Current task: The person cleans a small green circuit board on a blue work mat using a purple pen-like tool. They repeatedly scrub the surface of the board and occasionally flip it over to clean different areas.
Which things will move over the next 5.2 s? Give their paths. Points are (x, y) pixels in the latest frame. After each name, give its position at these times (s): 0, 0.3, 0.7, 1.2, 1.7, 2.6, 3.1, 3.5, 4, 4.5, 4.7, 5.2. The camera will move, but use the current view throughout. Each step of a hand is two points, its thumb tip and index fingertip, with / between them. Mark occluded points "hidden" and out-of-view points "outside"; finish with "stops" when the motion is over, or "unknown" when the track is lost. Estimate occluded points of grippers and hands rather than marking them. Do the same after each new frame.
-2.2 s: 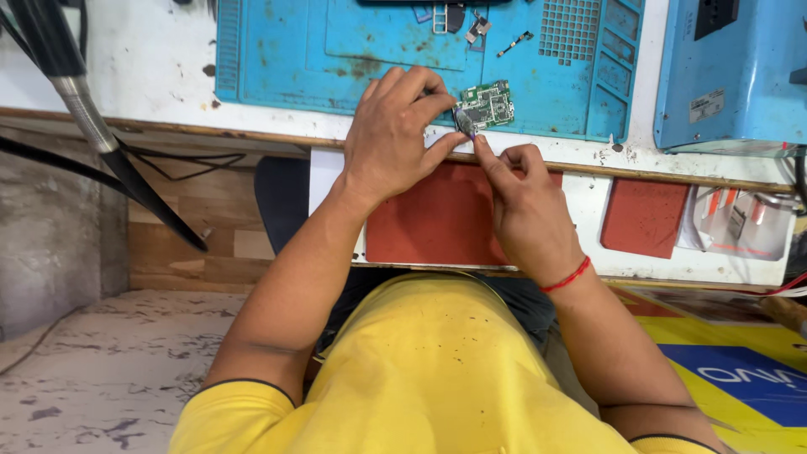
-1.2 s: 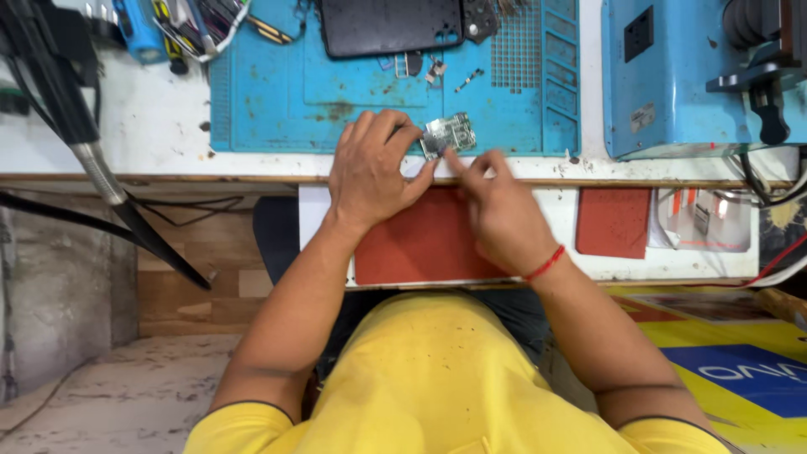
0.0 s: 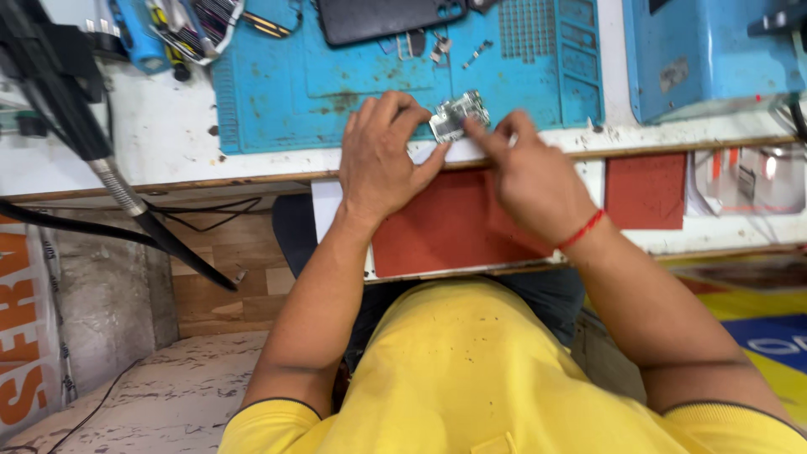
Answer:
small green circuit board: (458, 117) (464, 120) (459, 111) (455, 111) (457, 117) (447, 113) (449, 115) (445, 112) (447, 116) (447, 116) (447, 116) (434, 122)
purple toothbrush: (477, 132) (466, 140) (482, 121) (471, 143) (472, 148) (480, 111) (471, 138) (478, 115) (431, 175) (445, 215) (424, 203) (409, 167)
left hand: (447, 147)/(429, 117) (448, 148)/(417, 100) (443, 144)/(424, 118) (437, 140)/(423, 109) (440, 141)/(422, 111) (437, 143)/(416, 116) (435, 145)/(415, 116) (434, 143)/(412, 115) (445, 184)/(442, 166) (439, 219)/(456, 220) (415, 225)/(418, 200) (384, 197)/(397, 170)
right hand: (503, 155)/(467, 112) (494, 158)/(458, 119) (502, 158)/(471, 116) (490, 165)/(470, 124) (499, 170)/(478, 132) (491, 156)/(463, 115) (492, 154)/(464, 114) (491, 161)/(469, 122) (448, 200)/(453, 149) (477, 192)/(463, 172) (479, 163)/(462, 140) (454, 142)/(444, 97)

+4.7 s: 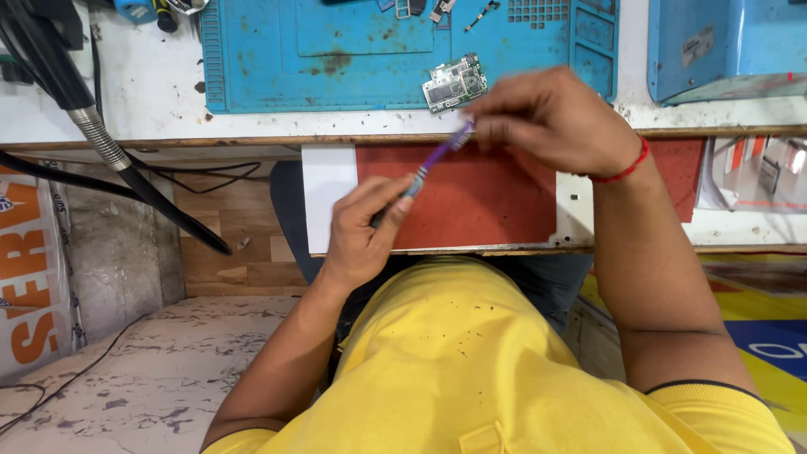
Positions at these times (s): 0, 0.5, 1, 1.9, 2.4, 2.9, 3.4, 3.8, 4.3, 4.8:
small green circuit board: (455, 83) (436, 88) (435, 72) (444, 87) (446, 86) (437, 86) (434, 76) (439, 67) (443, 78) (440, 79)
purple toothbrush: (420, 177) (406, 137) (401, 123) (401, 115) (413, 132) (416, 138) (402, 125) (394, 97) (391, 111) (408, 128)
left hand: (409, 200)/(414, 172) (379, 167)/(393, 140) (382, 163)/(396, 133) (387, 148)/(399, 120) (388, 158)/(400, 130) (389, 163)/(400, 138) (387, 151)/(396, 124) (371, 165)/(386, 128) (368, 154)/(379, 118) (384, 166)/(397, 131)
right hand: (481, 135)/(464, 109) (456, 111)/(448, 60) (450, 99)/(447, 52) (471, 107)/(460, 65) (474, 106)/(463, 57) (471, 96)/(460, 46) (465, 96)/(460, 49) (464, 98)/(461, 55) (467, 96)/(465, 49) (460, 95)/(464, 44)

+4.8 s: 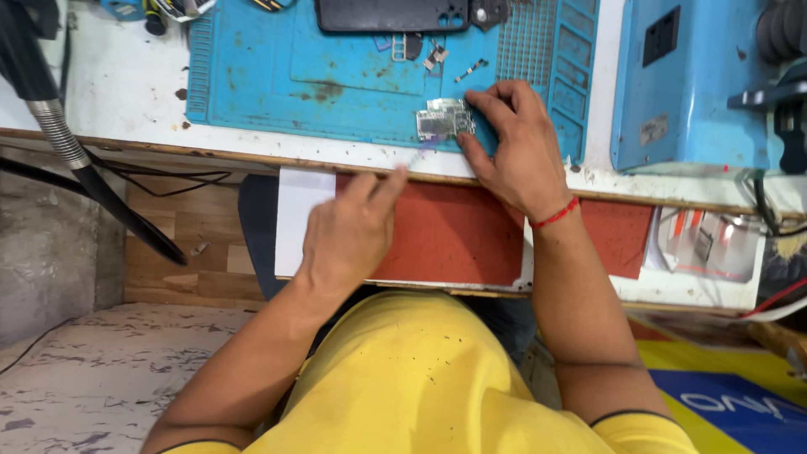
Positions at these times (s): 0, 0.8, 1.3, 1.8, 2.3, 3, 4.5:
purple toothbrush: (411, 163) (395, 147) (404, 143) (381, 141) (394, 134) (399, 166) (416, 143)
left hand: (383, 196)/(400, 164) (366, 186)/(379, 152) (377, 187)/(391, 154) (364, 184)/(377, 151) (375, 189)/(390, 156) (384, 210)/(397, 177) (394, 196)/(413, 165)

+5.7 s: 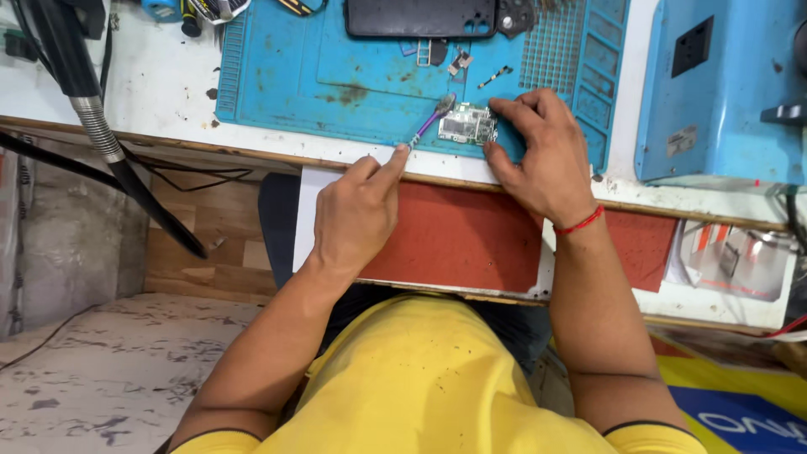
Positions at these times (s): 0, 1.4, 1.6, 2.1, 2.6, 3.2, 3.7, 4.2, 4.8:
purple toothbrush: (414, 141) (431, 180) (430, 177) (426, 180) (421, 173) (410, 165) (408, 167) (420, 167) (420, 174)
left hand: (397, 199)/(416, 169) (396, 213)/(420, 177) (395, 207)/(413, 173) (393, 208)/(414, 176) (389, 209)/(409, 177) (391, 197)/(406, 165) (389, 205)/(405, 173) (386, 204)/(405, 169) (384, 215)/(406, 174)

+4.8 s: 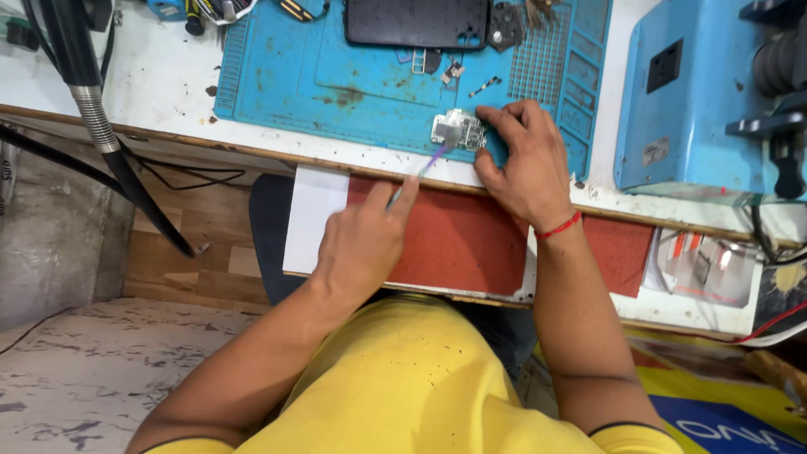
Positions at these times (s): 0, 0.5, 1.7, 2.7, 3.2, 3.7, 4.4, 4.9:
purple toothbrush: (422, 172) (401, 150) (419, 172) (420, 167) (424, 143) (411, 142) (415, 163) (556, 147)
left hand: (385, 209)/(409, 170) (380, 189)/(398, 154) (384, 201)/(409, 166) (396, 197)/(416, 164) (400, 192)/(421, 157) (396, 190)/(413, 159) (400, 181)/(410, 179) (457, 202)/(447, 183)
right hand: (485, 147)/(483, 108) (488, 149)/(486, 111) (481, 148)/(480, 110) (485, 148)/(483, 109) (484, 149)/(483, 107) (487, 151)/(484, 111) (485, 143)/(490, 115) (543, 161)/(548, 131)

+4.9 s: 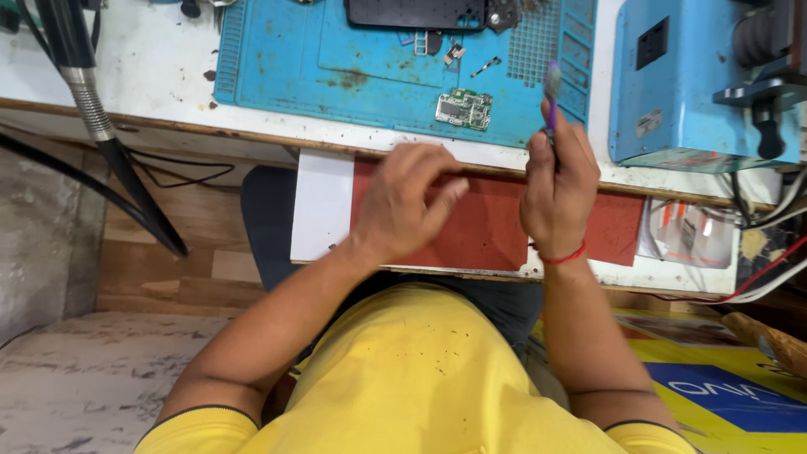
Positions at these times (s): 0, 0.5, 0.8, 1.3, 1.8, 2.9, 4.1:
purple toothbrush: (551, 129) (497, 118) (484, 112) (504, 127) (498, 140) (475, 116) (488, 98)
left hand: (458, 184)/(449, 165) (450, 148)/(449, 124) (454, 149)/(451, 132) (451, 145)/(450, 122) (452, 133)/(446, 92) (449, 140)/(445, 113) (447, 136)/(441, 131)
right hand: (539, 143)/(543, 114) (510, 156)/(489, 113) (499, 149)/(473, 101) (514, 150)/(500, 113) (506, 177)/(491, 135) (486, 157)/(468, 104) (495, 143)/(476, 107)

